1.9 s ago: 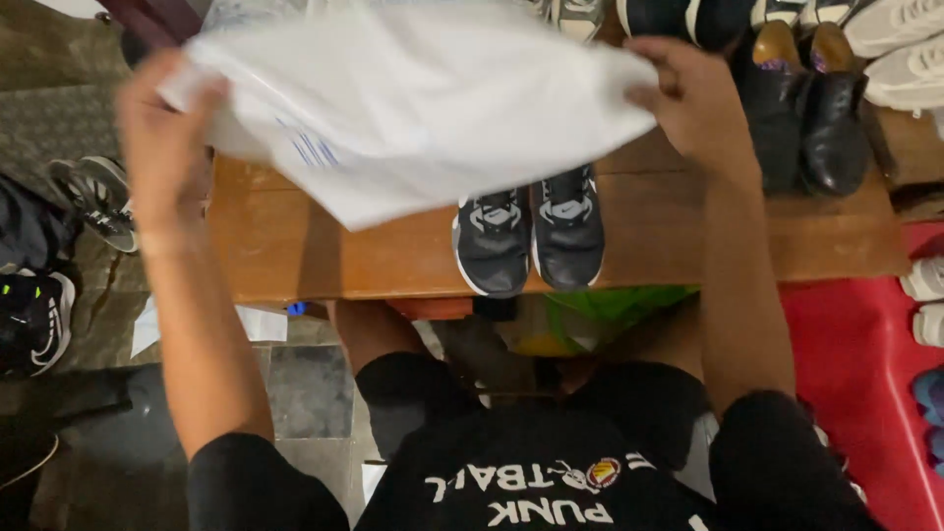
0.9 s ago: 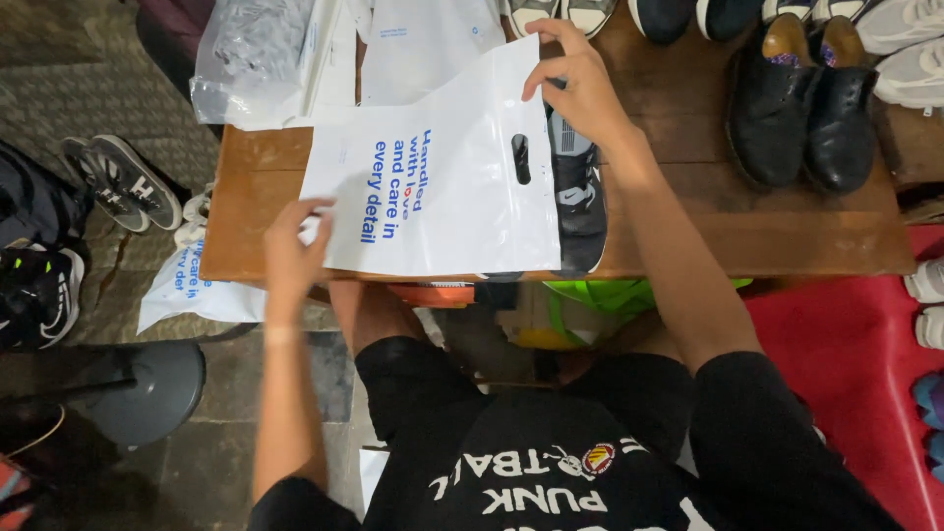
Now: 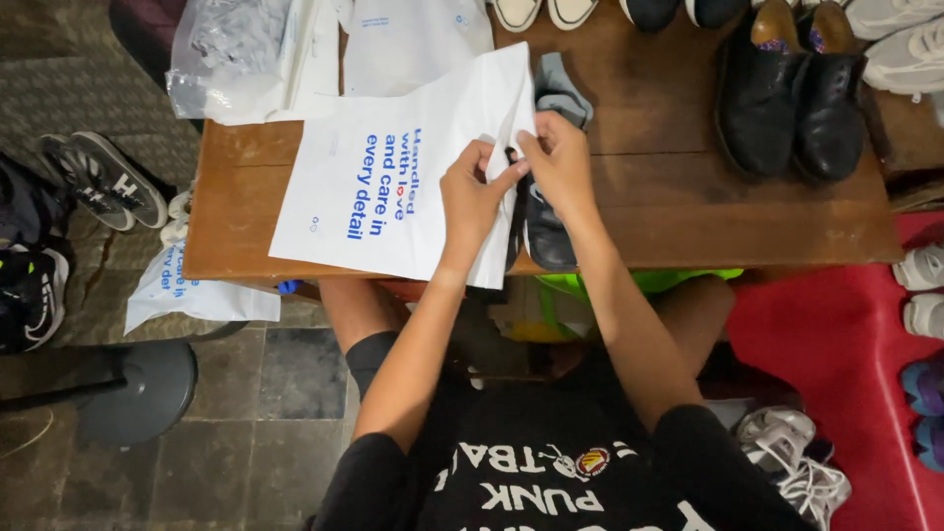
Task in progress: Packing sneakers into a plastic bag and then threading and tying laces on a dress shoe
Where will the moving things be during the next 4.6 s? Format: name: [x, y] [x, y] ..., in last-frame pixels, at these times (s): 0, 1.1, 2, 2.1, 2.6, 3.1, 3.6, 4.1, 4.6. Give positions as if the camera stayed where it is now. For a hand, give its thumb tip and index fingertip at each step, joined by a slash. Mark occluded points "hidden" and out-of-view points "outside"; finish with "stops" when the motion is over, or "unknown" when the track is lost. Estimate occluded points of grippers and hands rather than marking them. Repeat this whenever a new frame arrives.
white plastic bag with blue lettering: [406, 177] [350, 193] [313, 209] [322, 213] [332, 219] [368, 206] stops
pair of black and grey Nike sneakers: [549, 177] [512, 174] [528, 174] [551, 177] [574, 176] [592, 170] [592, 197] [578, 192] [569, 205]
left hand: [526, 164]/[504, 161] [301, 152]/[317, 144] [334, 163]/[348, 140] [365, 168]/[380, 150] [419, 184]/[424, 162] [463, 152]/[467, 141] [475, 155]/[474, 149] [491, 182]/[490, 156] [469, 239]/[475, 227]
right hand: [520, 135]/[518, 127] [538, 72]/[487, 94] [577, 113]/[568, 125] [612, 143]/[595, 132] [650, 159]/[640, 161] [678, 172]/[669, 171] [655, 197]/[642, 182] [636, 181]/[629, 182] [626, 210]/[615, 190]

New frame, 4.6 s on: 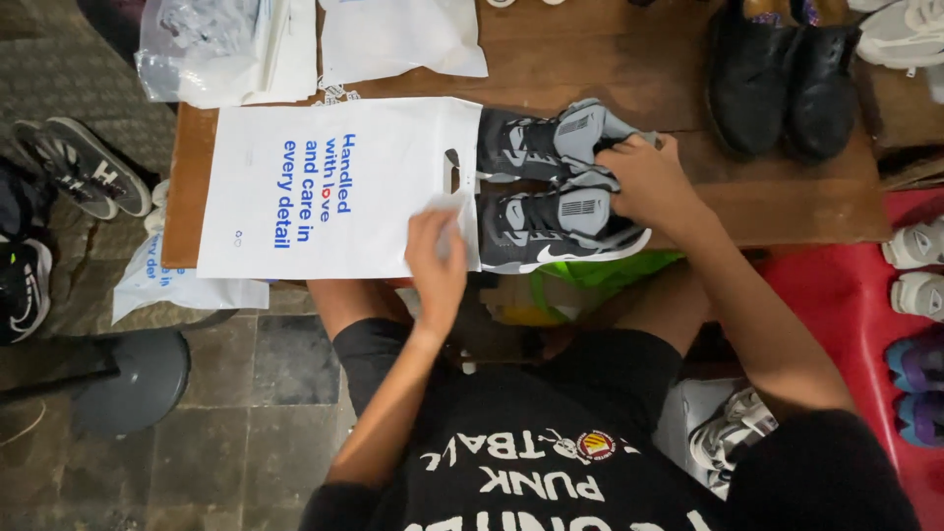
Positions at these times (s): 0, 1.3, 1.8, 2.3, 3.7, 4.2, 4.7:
white plastic bag with blue lettering: [339, 189] [321, 206] [314, 205] [320, 214] [418, 104] [493, 48] [512, 40]
pair of black and grey Nike sneakers: [553, 189] [523, 187] [520, 186] [520, 186] [561, 166] [565, 168] [532, 167]
left hand: [451, 226]/[456, 213] [428, 269]/[407, 262] [436, 276]/[440, 276] [446, 276]/[453, 279] [445, 210]/[435, 207] [438, 122]/[445, 109] [432, 104]/[449, 94]
right hand: [612, 193]/[601, 173] [583, 184]/[574, 176] [528, 81]/[519, 77] [443, 113]/[447, 105] [526, 51]/[531, 63] [616, 42]/[622, 49] [604, 83]/[599, 98]

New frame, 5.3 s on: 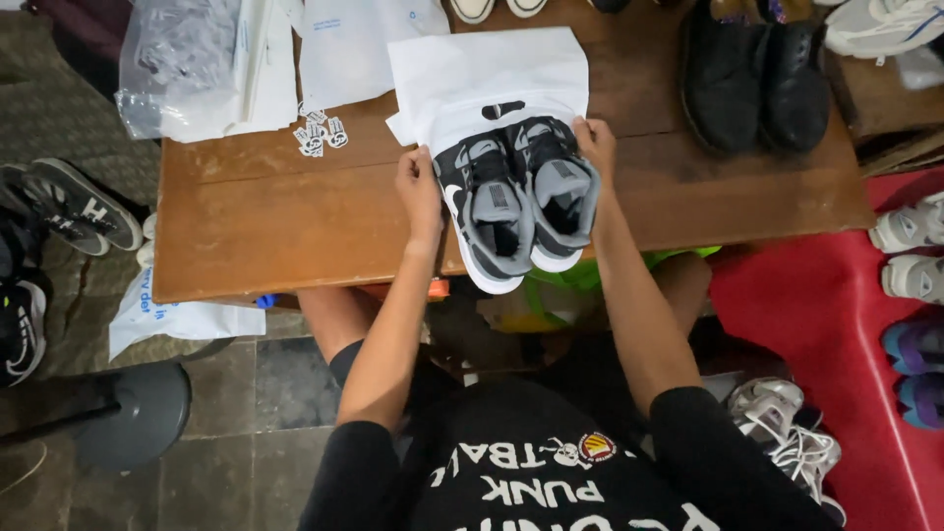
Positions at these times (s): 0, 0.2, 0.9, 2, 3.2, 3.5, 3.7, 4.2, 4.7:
white plastic bag with blue lettering: [490, 81] [490, 81] [492, 80] [495, 95] [490, 115] stops
pair of black and grey Nike sneakers: [516, 192] [513, 188] [512, 196] [513, 206] [512, 221] stops
left hand: [423, 151]/[432, 160] [422, 149]/[426, 163] [427, 145]/[419, 116] [417, 166]/[427, 155] [422, 198]/[420, 193] [422, 204]/[421, 197] [423, 200]/[421, 185] [425, 205]/[408, 180] [425, 204]/[424, 192]
right hand: [579, 120]/[576, 131] [582, 121]/[581, 134] [584, 118]/[581, 106] [579, 142]/[578, 130] [567, 180]/[576, 150] [588, 180]/[589, 152] [579, 170]/[580, 161] [575, 188]/[587, 161] [533, 304]/[574, 205]

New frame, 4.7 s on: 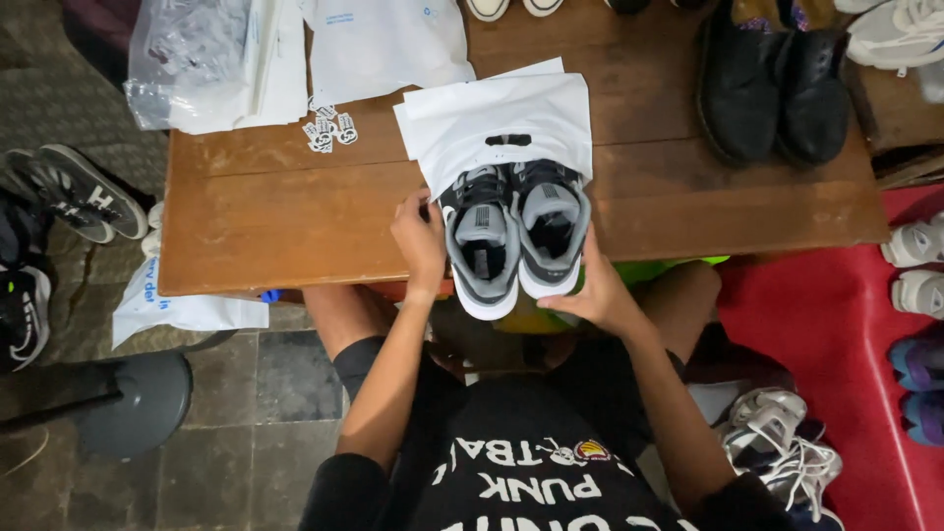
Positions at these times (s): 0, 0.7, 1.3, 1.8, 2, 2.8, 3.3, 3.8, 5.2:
white plastic bag with blue lettering: [496, 115] [471, 102] [453, 99] [443, 99] [441, 97] [455, 94] [444, 90] [448, 91] [473, 91]
pair of black and grey Nike sneakers: [515, 224] [513, 204] [504, 190] [507, 193] [503, 190] [509, 192] [508, 190] [510, 189] [520, 179]
left hand: [431, 204]/[430, 192] [430, 205]/[431, 198] [419, 192]/[410, 178] [419, 194]/[409, 176] [419, 188]/[415, 176] [431, 168]/[430, 158] [442, 160]/[439, 157] [448, 154]/[448, 153] [438, 172]/[433, 172]
right hand: [536, 309]/[581, 212] [473, 298]/[518, 252] [520, 267]/[568, 239] [594, 167]/[604, 135] [541, 135]/[531, 105] [541, 133]/[539, 125] [556, 128]/[555, 135] [551, 125]/[525, 124] [490, 219]/[517, 193]

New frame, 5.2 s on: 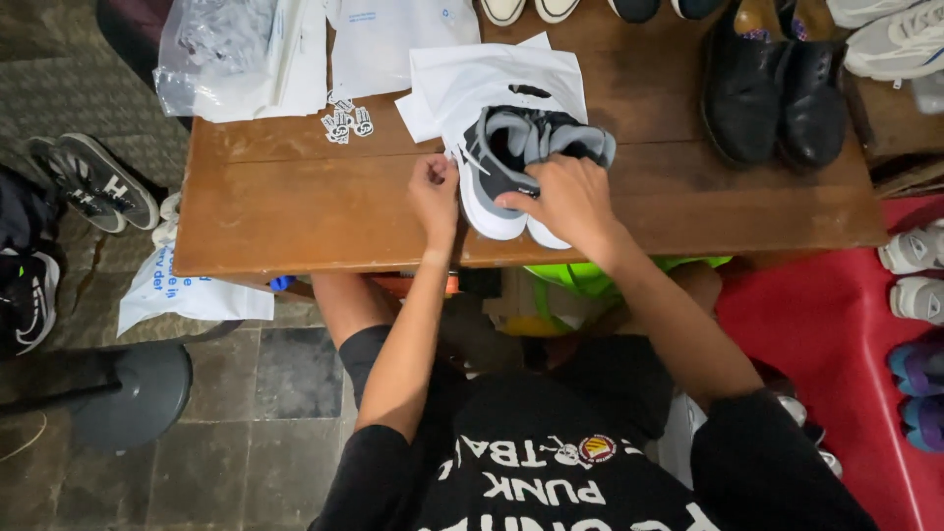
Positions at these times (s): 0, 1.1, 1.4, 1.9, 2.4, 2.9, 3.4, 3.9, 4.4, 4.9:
white plastic bag with blue lettering: [487, 86] [466, 70] [468, 75] [489, 90] [477, 88] [489, 80] [488, 83] [479, 86] [485, 88] [478, 84]
pair of black and grey Nike sneakers: [531, 165] [524, 148] [531, 146] [515, 171] [513, 182] [517, 181] [518, 173] [513, 177] [509, 175] [495, 144]
left hand: [450, 162]/[445, 163] [520, 222]/[514, 194] [513, 246]/[514, 232] [448, 200]/[462, 208] [512, 107]/[520, 122] [519, 119]/[525, 131] [403, 154]/[402, 135] [436, 178]/[424, 156] [429, 173]/[424, 168] [425, 161]/[429, 163]
right hand: [501, 201]/[527, 180] [492, 175]/[539, 179] [496, 162]/[548, 174] [487, 215]/[507, 193] [475, 233]/[506, 215] [475, 231]/[503, 214] [629, 127]/[623, 109] [553, 149]/[556, 128] [579, 135]/[568, 140] [563, 140]/[563, 133]

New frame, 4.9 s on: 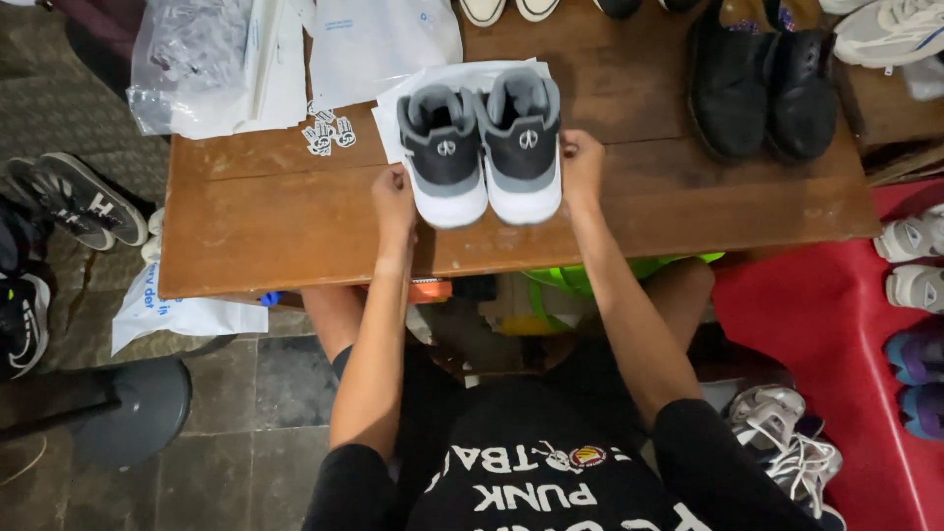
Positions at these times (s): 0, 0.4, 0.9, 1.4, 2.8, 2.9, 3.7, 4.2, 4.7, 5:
white plastic bag with blue lettering: [460, 86] [477, 159] [483, 181] [489, 192] [492, 185] [491, 188] [494, 87] [495, 97] stops
pair of black and grey Nike sneakers: [481, 148] [494, 81] [491, 68] [484, 76] [488, 71] [489, 71] [498, 58] [506, 201] stops
left hand: [410, 168]/[415, 169] [405, 152]/[392, 136] [392, 111]/[382, 98] [407, 110]/[418, 121] [416, 124]/[424, 132] [414, 125]/[426, 133] [401, 39]/outside [445, 177]/[460, 152] [444, 175]/[450, 162] [440, 157]/[443, 153]
right hand: [550, 140]/[550, 133] [581, 140]/[565, 108] [591, 105]/[579, 80] [565, 108]/[559, 116] [559, 101]/[546, 112] [561, 101]/[551, 110] [583, 49]/[587, 42] [572, 187]/[562, 162] [543, 157]/[538, 156] [519, 159]/[509, 158]

